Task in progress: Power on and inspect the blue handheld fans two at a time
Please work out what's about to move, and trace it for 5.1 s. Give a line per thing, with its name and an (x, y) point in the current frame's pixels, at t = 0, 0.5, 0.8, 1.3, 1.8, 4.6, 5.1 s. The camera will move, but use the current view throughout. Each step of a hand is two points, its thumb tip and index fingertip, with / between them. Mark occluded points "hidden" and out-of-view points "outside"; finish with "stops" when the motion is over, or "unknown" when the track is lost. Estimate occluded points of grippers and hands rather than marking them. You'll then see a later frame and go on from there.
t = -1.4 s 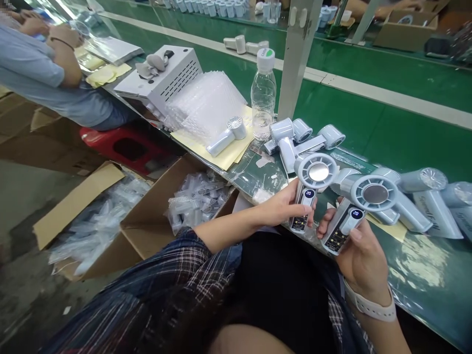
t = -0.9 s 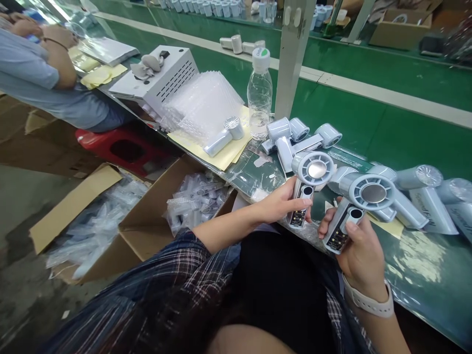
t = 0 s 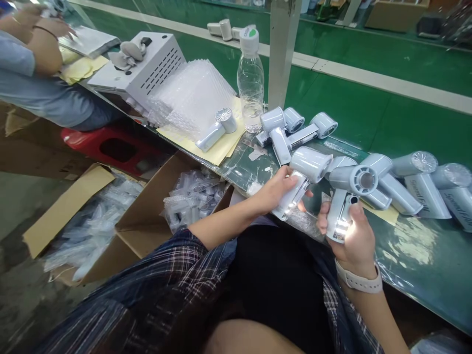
light blue handheld fan: (302, 177) (316, 188) (311, 197) (311, 186) (316, 192) hidden (278, 163)
light blue handheld fan: (348, 194) (355, 207) (347, 206) (354, 204) (355, 204) hidden (458, 221)
left hand: (305, 179)/(298, 177) (305, 193)/(303, 184) (318, 220)/(319, 209) (309, 199)/(315, 183) (310, 206)/(306, 188) unknown
right hand: (355, 201)/(336, 200) (359, 214)/(338, 203) (359, 202)/(334, 205) (368, 205)/(346, 196) (359, 202)/(353, 189) unknown

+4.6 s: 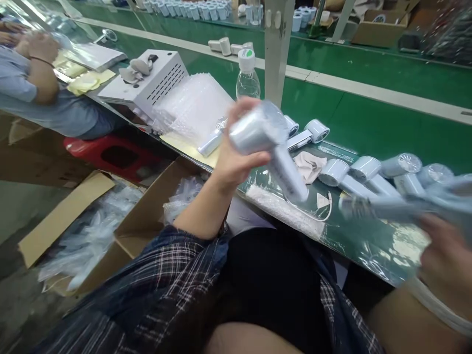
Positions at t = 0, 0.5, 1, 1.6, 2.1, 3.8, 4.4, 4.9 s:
light blue handheld fan: hidden (271, 168) hidden (293, 208) (313, 205) hidden hidden hidden
light blue handheld fan: hidden hidden (279, 250) (281, 227) (293, 207) hidden hidden hidden
light blue handheld fan: (271, 141) (271, 141) (271, 141) (271, 141) (274, 140) (296, 147) (296, 146) (287, 141)

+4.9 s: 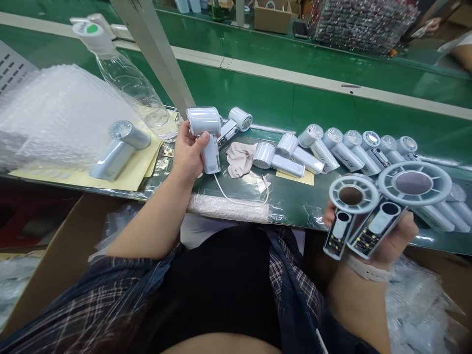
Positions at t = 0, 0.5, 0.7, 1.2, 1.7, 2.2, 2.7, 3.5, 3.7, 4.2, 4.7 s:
light blue handheld fan: (398, 204) (439, 202) hidden hidden hidden hidden hidden outside stops
light blue handheld fan: (348, 209) (421, 195) hidden hidden hidden hidden hidden outside stops
light blue handheld fan: (206, 134) (205, 135) (195, 128) (199, 164) (171, 163) (173, 166) (160, 169) (163, 163) (209, 183) (221, 170) (218, 175)
light blue handheld fan: (275, 159) (275, 159) (276, 160) (212, 150) (190, 144) (181, 144) (184, 149) (184, 137) (224, 147) (285, 169) (268, 174)
white charging cable: (242, 202) (242, 202) (242, 202) (233, 208) (215, 228) (195, 233) (206, 226) (229, 200) (165, 160) stops
left hand: (210, 132)/(200, 120) (205, 127)/(208, 127) (176, 112)/(206, 130) (173, 164)/(220, 156) (124, 166)/(202, 166) (137, 179)/(209, 174) (110, 173)/(195, 177) (135, 168)/(193, 162) (206, 186)/(206, 167) (213, 185)/(236, 175) (234, 194)/(237, 188)
right hand: (408, 203)/(348, 182) (374, 195)/(416, 182) (302, 178)/(303, 167) (243, 181)/(246, 176) (221, 214)/(228, 216) (217, 208)/(225, 226) (222, 204)/(226, 217) (244, 185)/(244, 191) (239, 196)/(243, 163) (265, 196)/(271, 174) (260, 197)/(258, 182)

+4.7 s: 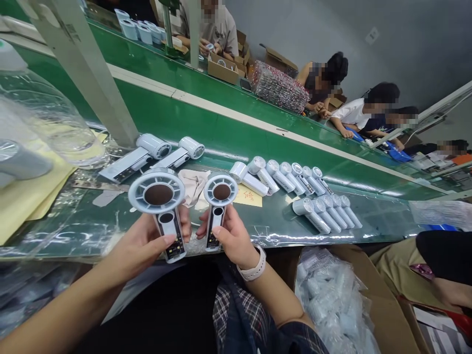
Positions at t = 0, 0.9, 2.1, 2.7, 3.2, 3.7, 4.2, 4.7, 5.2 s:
light blue handheld fan: (162, 208) (171, 208) (171, 206) (163, 200) (169, 205) (180, 211) (176, 218) (173, 213) (186, 219)
light blue handheld fan: (218, 204) (219, 203) (218, 206) (222, 204) (221, 206) (218, 210) (222, 212) (228, 214) (227, 212)
left hand: (181, 228)/(185, 220) (177, 244)/(182, 210) (178, 231)/(178, 210) (172, 221)/(172, 210) (179, 221)/(174, 209) (161, 215)/(174, 214) (175, 239)/(190, 214) (164, 226)/(183, 214) (167, 238)/(184, 212)
right hand: (210, 227)/(210, 211) (210, 226)/(207, 216) (211, 224)/(210, 217) (215, 220)/(213, 214) (214, 221)/(215, 216) (222, 213)/(211, 214) (225, 212)/(210, 215) (233, 215)/(224, 209) (225, 212)/(225, 199)

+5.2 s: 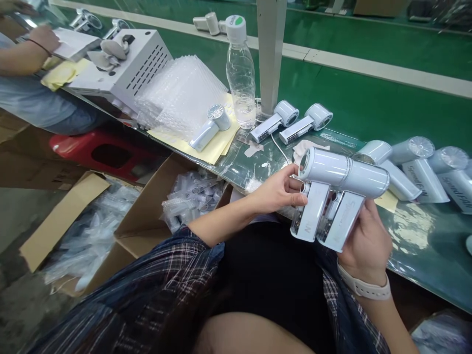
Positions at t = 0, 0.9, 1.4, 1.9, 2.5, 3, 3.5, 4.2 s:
light blue handheld fan: (319, 187) (317, 184) (307, 176) stops
light blue handheld fan: (354, 197) (352, 193) (387, 195) (413, 210) (395, 205) (382, 201) (391, 204) (405, 218)
left hand: (313, 199)/(308, 179) (314, 191)/(308, 178) (304, 179)/(299, 173) (303, 179)/(300, 171) (305, 182)/(302, 170) (306, 183)/(302, 172) stops
right hand: (354, 196)/(355, 181) (334, 218)/(342, 183) (345, 202)/(356, 193) (401, 227)/(381, 195) (373, 216)/(384, 192) (365, 213)/(387, 196) (369, 220)/(394, 194) (377, 234)/(377, 207)

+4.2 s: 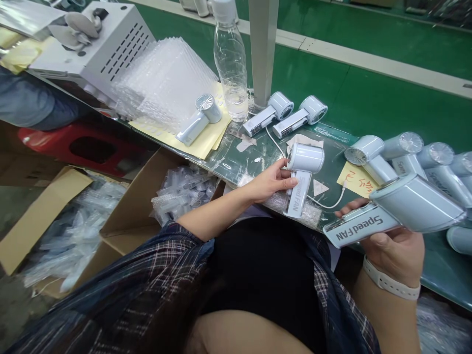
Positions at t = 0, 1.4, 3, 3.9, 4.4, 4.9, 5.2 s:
light blue handheld fan: (303, 173) (315, 209) hidden hidden (290, 181) (296, 190) (295, 188)
light blue handheld fan: (395, 213) (375, 238) (373, 195) outside (377, 204) (366, 211) (345, 202)
left hand: (301, 181)/(297, 168) (319, 196)/(327, 192) unknown
right hand: (367, 230)/(368, 202) (330, 236)/(366, 207) (355, 201)/(388, 172) outside (448, 202)/(357, 177) (436, 200)/(337, 181) (380, 184)/(327, 187)

